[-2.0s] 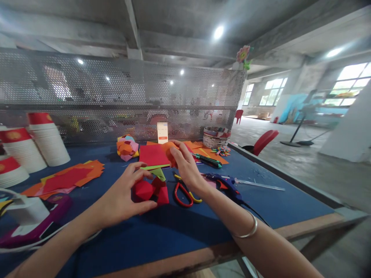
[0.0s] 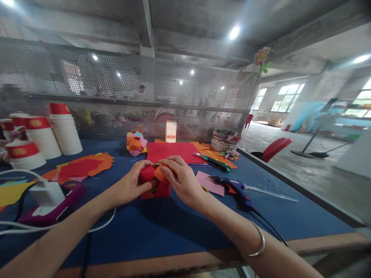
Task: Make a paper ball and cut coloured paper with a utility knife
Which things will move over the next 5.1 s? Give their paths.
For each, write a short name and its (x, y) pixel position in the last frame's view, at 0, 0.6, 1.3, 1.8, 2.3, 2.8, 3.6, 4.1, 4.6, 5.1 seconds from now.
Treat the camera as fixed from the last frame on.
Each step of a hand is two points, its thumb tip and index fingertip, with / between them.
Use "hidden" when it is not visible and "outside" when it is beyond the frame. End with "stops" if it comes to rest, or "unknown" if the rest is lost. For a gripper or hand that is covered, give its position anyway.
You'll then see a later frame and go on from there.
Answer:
small orange paper piece: (159, 173) (160, 173) (159, 175) (157, 178) (154, 173) (149, 167) stops
left hand: (155, 183)/(154, 165) (155, 183)/(155, 165) (152, 183)/(154, 165) (162, 188)/(164, 166) (154, 177)/(163, 165) (151, 168)/(157, 161) (149, 166)/(152, 163) (146, 165)/(149, 162) stops
right hand: (161, 167)/(155, 163) (161, 169)/(159, 159) (158, 170)/(158, 159) (156, 170)/(156, 156) (165, 164)/(163, 153) (139, 201)/(152, 154) (146, 193)/(150, 157) stops

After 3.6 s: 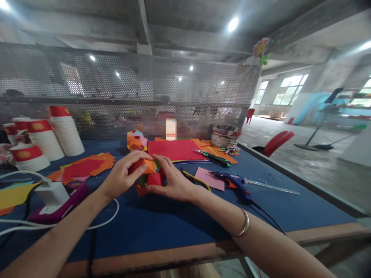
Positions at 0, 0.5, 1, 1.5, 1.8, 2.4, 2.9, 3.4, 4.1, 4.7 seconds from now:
left hand: (148, 164)/(152, 161) (146, 163)/(149, 160) (146, 162)/(149, 159) (146, 162)/(148, 159) (145, 162)/(148, 160) (146, 163)/(149, 160) (149, 165)/(153, 160) (149, 164)/(154, 160) (142, 156)/(149, 156) (147, 161)/(148, 151)
right hand: (147, 190)/(150, 155) (148, 188)/(150, 156) (148, 188)/(150, 156) (147, 188)/(150, 157) (147, 188)/(150, 157) (148, 189)/(150, 156) (148, 183)/(153, 154) (151, 205)/(156, 153) (151, 180)/(156, 154) (153, 174)/(155, 154)

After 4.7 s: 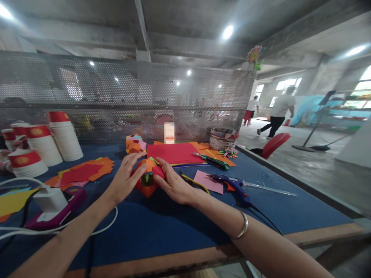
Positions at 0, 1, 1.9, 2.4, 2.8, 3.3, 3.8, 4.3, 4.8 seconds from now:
small orange paper piece: (148, 165) (146, 167) (147, 169) (148, 172) (150, 175) (151, 179) (150, 176) stops
left hand: (146, 165)/(147, 155) (142, 171)/(151, 159) (148, 174)/(148, 154) (147, 185)/(147, 160) (144, 183)/(153, 160) (159, 185)/(156, 167) (155, 181)/(154, 167) (152, 179)/(154, 169) (153, 179)/(154, 166)
right hand: (152, 178)/(154, 158) (153, 177)/(150, 159) (152, 178)/(153, 159) (151, 179)/(153, 162) (159, 171)/(159, 164) (159, 172)/(155, 167) (161, 185)/(153, 167) (157, 183)/(152, 166) (158, 183)/(154, 166)

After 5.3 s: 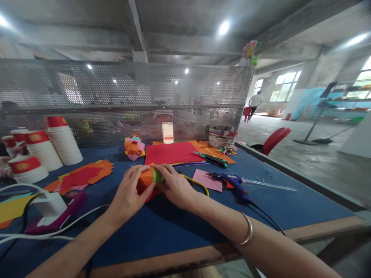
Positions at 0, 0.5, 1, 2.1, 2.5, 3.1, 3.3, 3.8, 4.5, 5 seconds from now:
small orange paper piece: (146, 178) (140, 180) (140, 183) (142, 184) (141, 184) (140, 184) (139, 183) (140, 183) (146, 184) (145, 182)
left hand: (151, 180)/(149, 169) (142, 183)/(142, 175) (142, 187)/(145, 177) (148, 187)/(148, 175) (146, 187)/(148, 174) (145, 186)/(148, 174) (144, 184)/(145, 173) (145, 185)/(147, 174) (149, 186)/(152, 174) (149, 189)/(150, 172)

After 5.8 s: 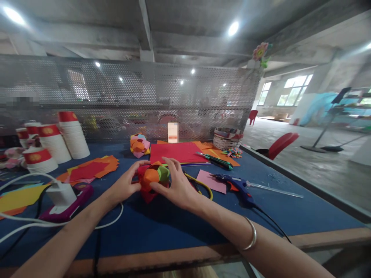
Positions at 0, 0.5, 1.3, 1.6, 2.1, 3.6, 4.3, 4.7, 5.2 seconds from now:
red and green unfinished paper ball: (153, 181) (154, 180) (159, 183) (159, 183) stops
small orange paper piece: (151, 178) (156, 178) (164, 178) stops
left hand: (141, 187)/(150, 165) (146, 186)/(153, 166) (157, 181)/(161, 170) (157, 183)/(163, 173) (158, 180)/(161, 173) (158, 180)/(162, 173) (160, 178)/(163, 175) (157, 178)/(159, 165) (158, 178)/(157, 163)
right hand: (150, 186)/(161, 158) (152, 192)/(159, 159) (164, 174)/(160, 172) (168, 171)/(163, 172) stops

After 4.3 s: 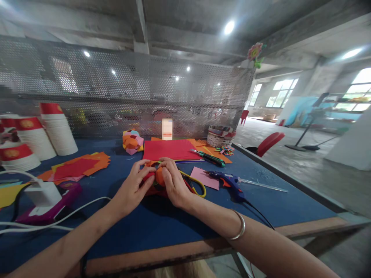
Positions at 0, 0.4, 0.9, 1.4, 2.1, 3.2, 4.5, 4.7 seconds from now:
left hand: (154, 176)/(157, 172) (151, 175)/(153, 162) (152, 175)/(151, 160) (153, 174)/(147, 159) (141, 164)/(142, 157) (152, 162)/(152, 163) (162, 179)/(158, 159) (163, 195)/(157, 156)
right hand: (164, 168)/(157, 171) (165, 168)/(158, 170) (165, 168)/(158, 171) (163, 169)/(157, 170) (164, 168)/(157, 167) (158, 169)/(159, 161) (162, 161)/(162, 159) (161, 158)/(161, 158)

